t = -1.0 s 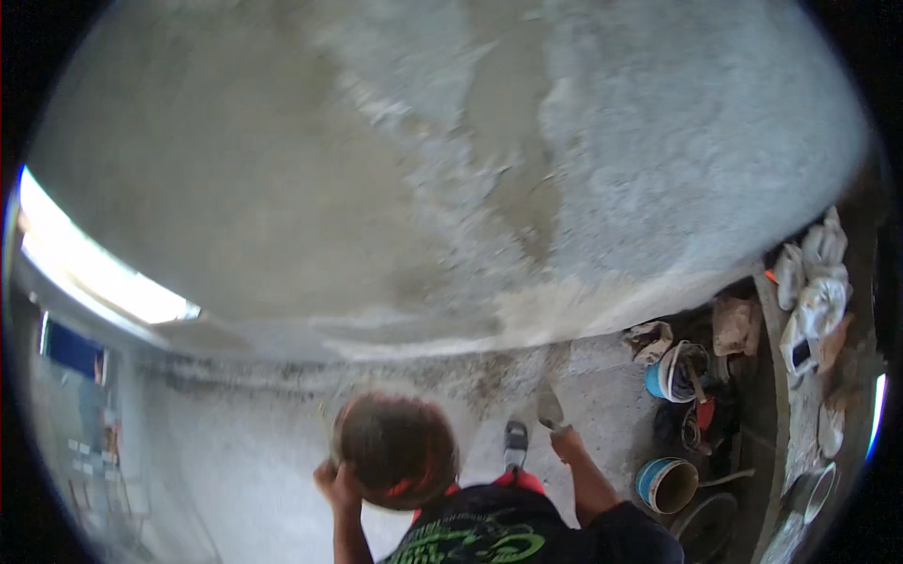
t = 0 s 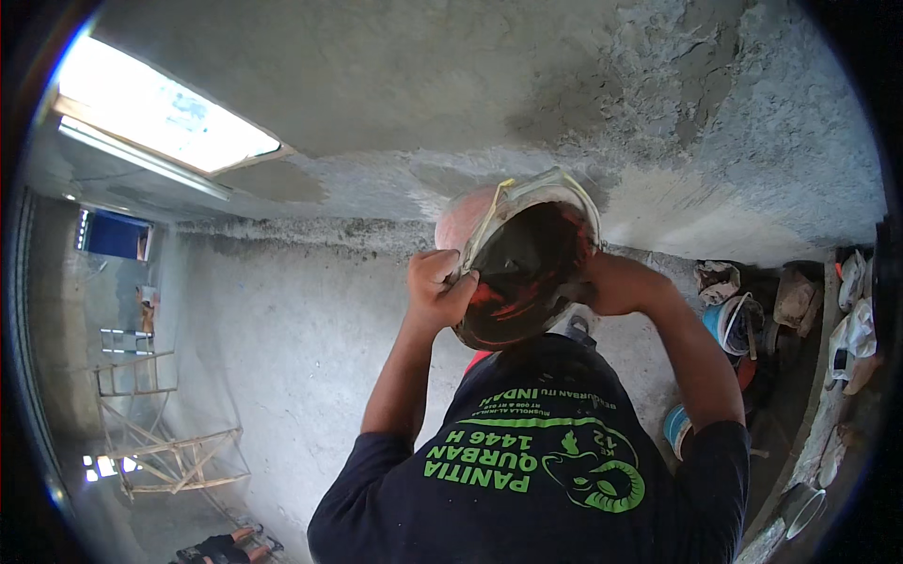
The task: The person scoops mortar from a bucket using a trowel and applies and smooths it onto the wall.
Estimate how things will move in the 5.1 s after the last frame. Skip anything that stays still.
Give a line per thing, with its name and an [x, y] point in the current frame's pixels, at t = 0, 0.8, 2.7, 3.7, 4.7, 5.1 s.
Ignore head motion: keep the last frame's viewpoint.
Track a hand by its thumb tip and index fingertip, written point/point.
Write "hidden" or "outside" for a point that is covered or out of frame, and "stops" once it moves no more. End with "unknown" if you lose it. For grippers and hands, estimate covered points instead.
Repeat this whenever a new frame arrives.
red mortar bucket: [519, 261] [520, 252] [511, 322] [515, 324] [507, 281] [472, 284]
metal masonry trowel: [562, 293] [538, 298] [665, 187] [659, 219] [553, 301] [499, 337]
left hand: [470, 273]/[445, 281] [470, 250]/[451, 251] [460, 346]/[460, 355] [465, 350]/[462, 360] [455, 305]/[431, 319] [426, 279]/[413, 287]
right hand: [577, 293]/[576, 287] [589, 304]/[584, 323] [671, 222]/[676, 208] [671, 253]/[675, 243] [566, 308]/[561, 290] [547, 335]/[553, 344]

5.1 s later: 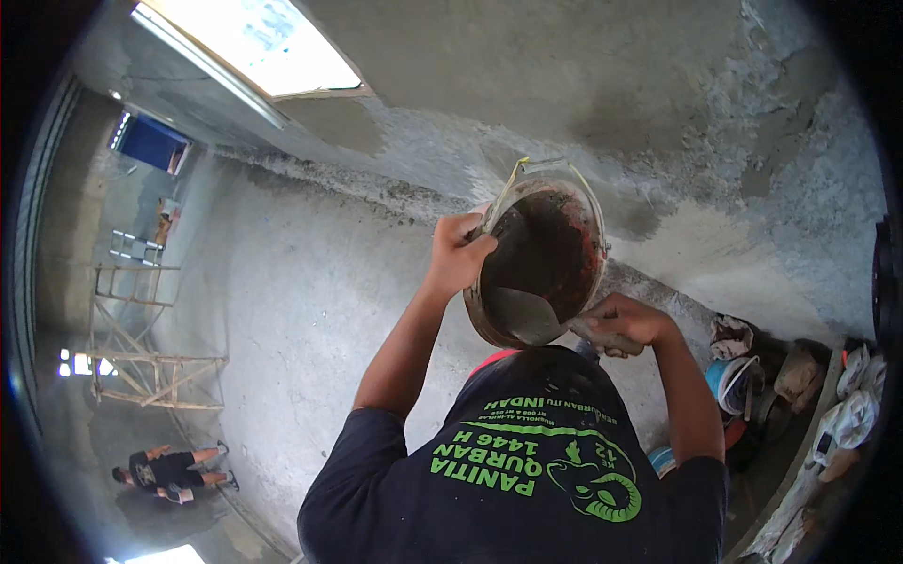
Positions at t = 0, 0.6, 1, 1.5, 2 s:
red mortar bucket: [536, 259] [530, 215] [561, 210] [590, 219] [534, 224]
metal masonry trowel: [543, 320] [553, 302] [604, 290] [592, 283] [661, 257]
left hand: [492, 242]/[476, 247] [486, 213]/[459, 221] [512, 211]/[489, 221] [548, 218]/[526, 225] [480, 220]/[471, 224]
right hand: [592, 329]/[591, 340] [599, 302]/[615, 317] [647, 286]/[662, 305] [637, 281]/[639, 293] [687, 311]/[672, 305]

